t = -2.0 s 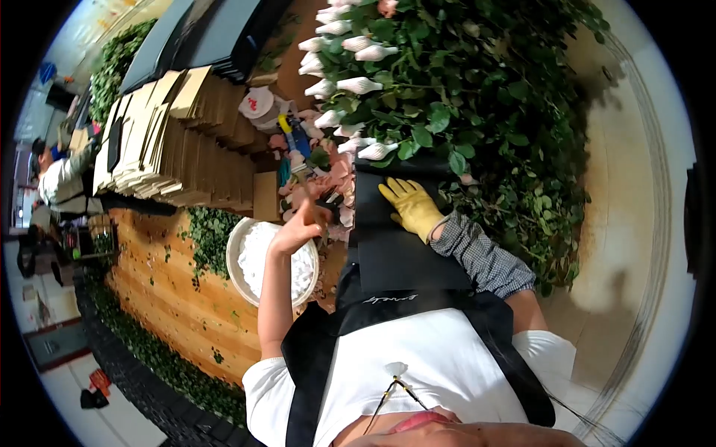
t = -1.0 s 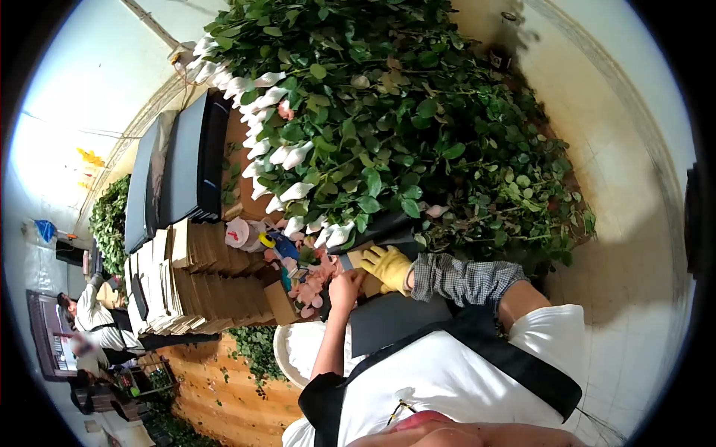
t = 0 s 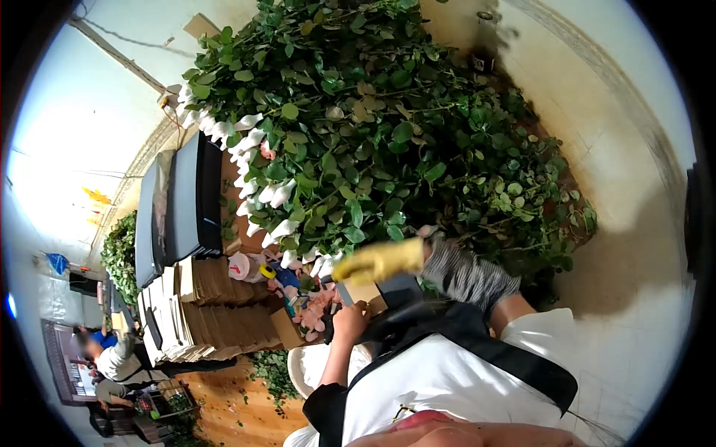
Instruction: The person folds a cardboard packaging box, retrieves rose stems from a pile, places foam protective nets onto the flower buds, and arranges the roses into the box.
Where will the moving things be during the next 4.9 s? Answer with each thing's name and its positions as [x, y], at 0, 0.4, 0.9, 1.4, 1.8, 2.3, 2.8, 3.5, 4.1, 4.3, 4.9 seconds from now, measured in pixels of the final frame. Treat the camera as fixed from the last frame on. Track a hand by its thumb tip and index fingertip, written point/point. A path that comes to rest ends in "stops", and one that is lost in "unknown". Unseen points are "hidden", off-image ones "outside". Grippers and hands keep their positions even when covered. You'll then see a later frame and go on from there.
black wrapping sheet: [398, 295] [372, 322] stops
pink rose with leafy stem: hidden [338, 116] [335, 73] [343, 115] [446, 273] [415, 300] stops
pink rose with leafy stem: hidden hidden hidden hidden [344, 134] [344, 134] [319, 95] [391, 142] [395, 253] [426, 280] [432, 282]
white foam net sleeve: hidden [249, 129] [248, 94] [269, 168] [364, 307] [366, 313] stops
white foam net sleeve: hidden hidden hidden hidden [267, 149] [267, 149] [251, 146] [335, 199] [322, 294] [367, 299] [359, 301]
left hand: [369, 309]/[365, 307] [369, 305]/[365, 306] [368, 308]/[363, 307] [375, 310]/[367, 291] [356, 298]/[364, 299] [372, 317]/[373, 305] [371, 315]/[369, 301] [369, 310]/[368, 298] [361, 297]/[366, 296] [365, 297]/[366, 293] [369, 308]/[365, 290]
right hand: [355, 287]/[335, 279] [383, 122]/[374, 102] [368, 59]/[356, 50] [407, 98]/[395, 88] [471, 259]/[469, 259] [386, 145]/[378, 133] [353, 82]/[338, 78] [414, 142]/[396, 132] [423, 238]/[398, 248] [441, 282]/[426, 274] [379, 146]/[363, 147]

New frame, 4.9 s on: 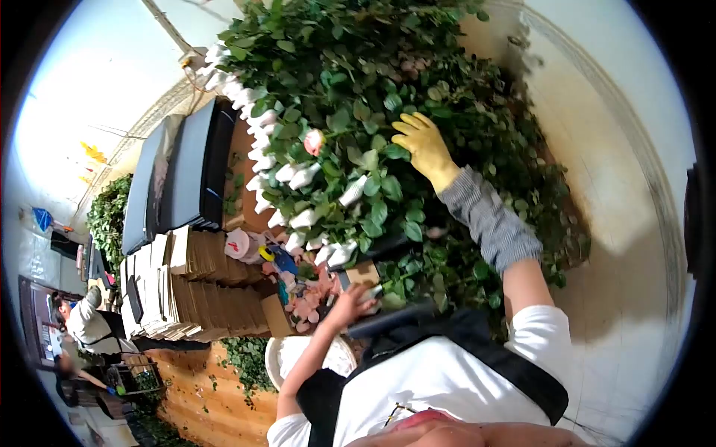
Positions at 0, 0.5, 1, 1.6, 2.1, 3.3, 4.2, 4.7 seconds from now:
open pink rose with leafy stem: [383, 140] [383, 140] [418, 136] [422, 224] [427, 236] [394, 207] stops
pink rose with leafy stem: hidden hidden hidden [371, 157] [371, 157] [371, 157] [451, 282] [453, 272]
white foam net sleeve: hidden hidden hidden [302, 180] [302, 180] [302, 180] [364, 307] [370, 309]
left hand: [373, 302]/[370, 284] [371, 299]/[371, 285] [370, 300]/[369, 285] [395, 270]/[376, 235] [405, 260]/[388, 232] [372, 308]/[369, 286] [368, 299]/[362, 290] [369, 300]/[363, 294]
right hand: [411, 141]/[396, 139] [370, 95]/[369, 72] [435, 138]/[429, 128] [442, 217]/[426, 201] [436, 236]/[425, 215] [391, 146]/[389, 130] [462, 278]/[454, 277] [462, 270]/[457, 268]

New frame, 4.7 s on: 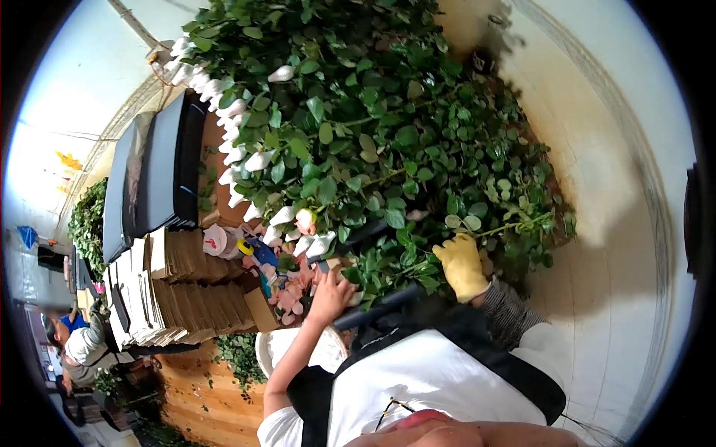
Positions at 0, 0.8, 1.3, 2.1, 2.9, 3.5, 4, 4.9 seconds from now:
open pink rose with leafy stem: [375, 190] [375, 190] [375, 190] [375, 190] [375, 190] [375, 190] [384, 155] [404, 251]
pink rose with leafy stem: [436, 257] [416, 256] [416, 256] hidden hidden hidden hidden hidden
pink rose with leafy stem: hidden outside outside [424, 251] [420, 248] [414, 253] stops
left hand: [351, 289]/[345, 283] [353, 290]/[339, 289] [352, 288]/[345, 282] [349, 289]/[334, 271] [349, 287]/[337, 270] [357, 286]/[345, 263] [355, 285]/[343, 267] [358, 288]/[346, 269]
right hand: [445, 255]/[440, 252] outside outside [470, 248]/[463, 243] [463, 241]/[462, 239] [459, 225]/[456, 208] [427, 145]/[423, 139] [432, 240]/[428, 231]

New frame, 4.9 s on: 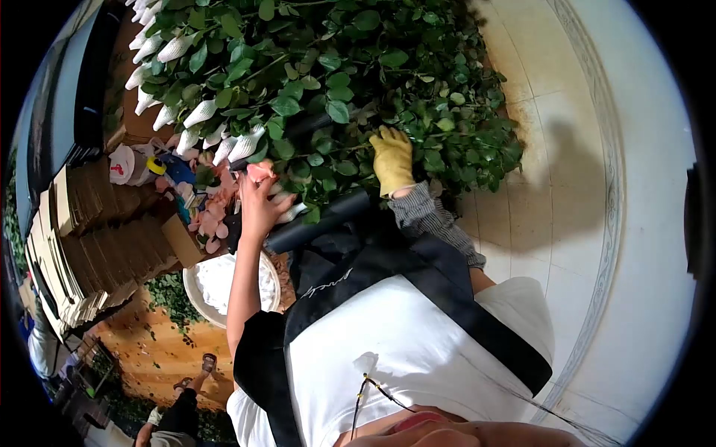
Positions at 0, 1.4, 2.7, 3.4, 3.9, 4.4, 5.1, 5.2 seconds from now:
open pink rose with leafy stem: [347, 154] [298, 148] [298, 148] [298, 148] [298, 148] [298, 148] [317, 135] [314, 137]
pink rose with leafy stem: [358, 188] [337, 187] [332, 187] stops
pink rose with leafy stem: [358, 177] [358, 177] [358, 177] [358, 177] [342, 159] [335, 163] hidden hidden
white foam net sleeve: [291, 213] [291, 210] [219, 221] [256, 210] hidden hidden hidden hidden
white foam net sleeve: [282, 198] [282, 198] [282, 198] [282, 198] [281, 196] [240, 218] hidden hidden
left hand: [292, 200]/[277, 178] [287, 220]/[279, 212] [208, 229]/[212, 239] [263, 203]/[271, 208] [266, 198]/[254, 198] [213, 213]/[217, 216] [254, 178]/[256, 180] [249, 184]/[256, 189]
right hand: [379, 144]/[376, 134] [303, 207]/[317, 193] [314, 202]/[312, 195] [300, 191]/[305, 180] [303, 178]/[312, 169] [288, 179]/[299, 172] [301, 163]/[310, 155] [295, 162]/[300, 154]

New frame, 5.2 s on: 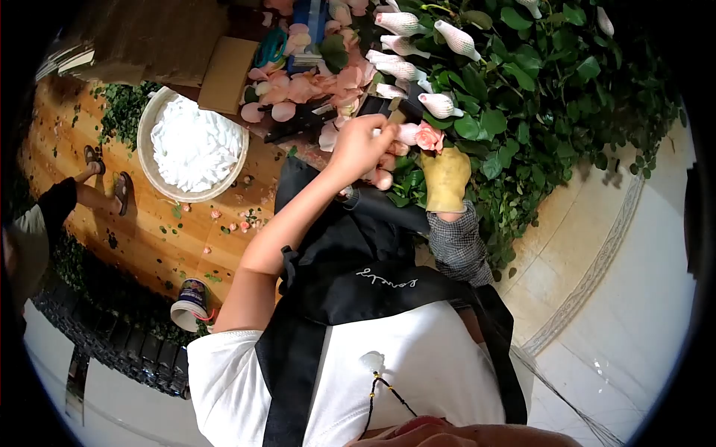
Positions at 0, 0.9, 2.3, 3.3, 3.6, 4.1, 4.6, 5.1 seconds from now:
pink rose with leafy stem: [436, 156] [446, 166] stops
left hand: [396, 129]/[387, 134] [396, 142]/[386, 115] [420, 162]/[417, 136] [415, 166]/[417, 154] [409, 162]/[406, 148] [415, 164]/[414, 151] stops
right hand: [421, 147]/[431, 146] [415, 150]/[427, 150] [439, 159]/[440, 154] stops

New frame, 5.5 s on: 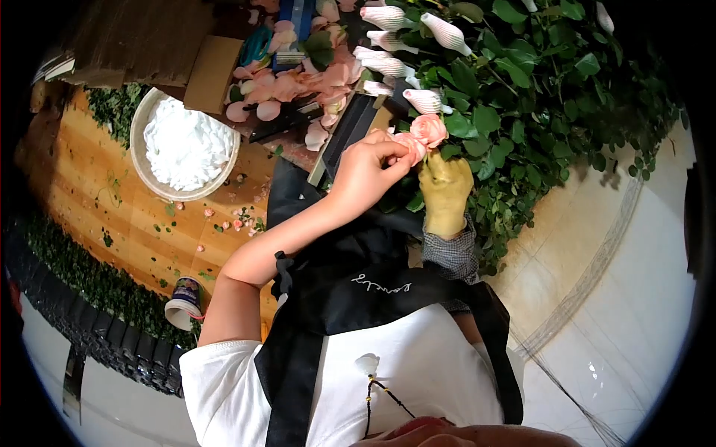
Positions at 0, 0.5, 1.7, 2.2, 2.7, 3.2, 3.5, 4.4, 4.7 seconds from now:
left hand: [411, 161]/[408, 156] [360, 122]/[365, 128] [407, 162]/[408, 166] [398, 155]/[401, 164] [400, 154]/[406, 169] [405, 164]/[414, 156] [386, 147]/[381, 139] [399, 148]/[400, 137] [399, 147]/[398, 133]

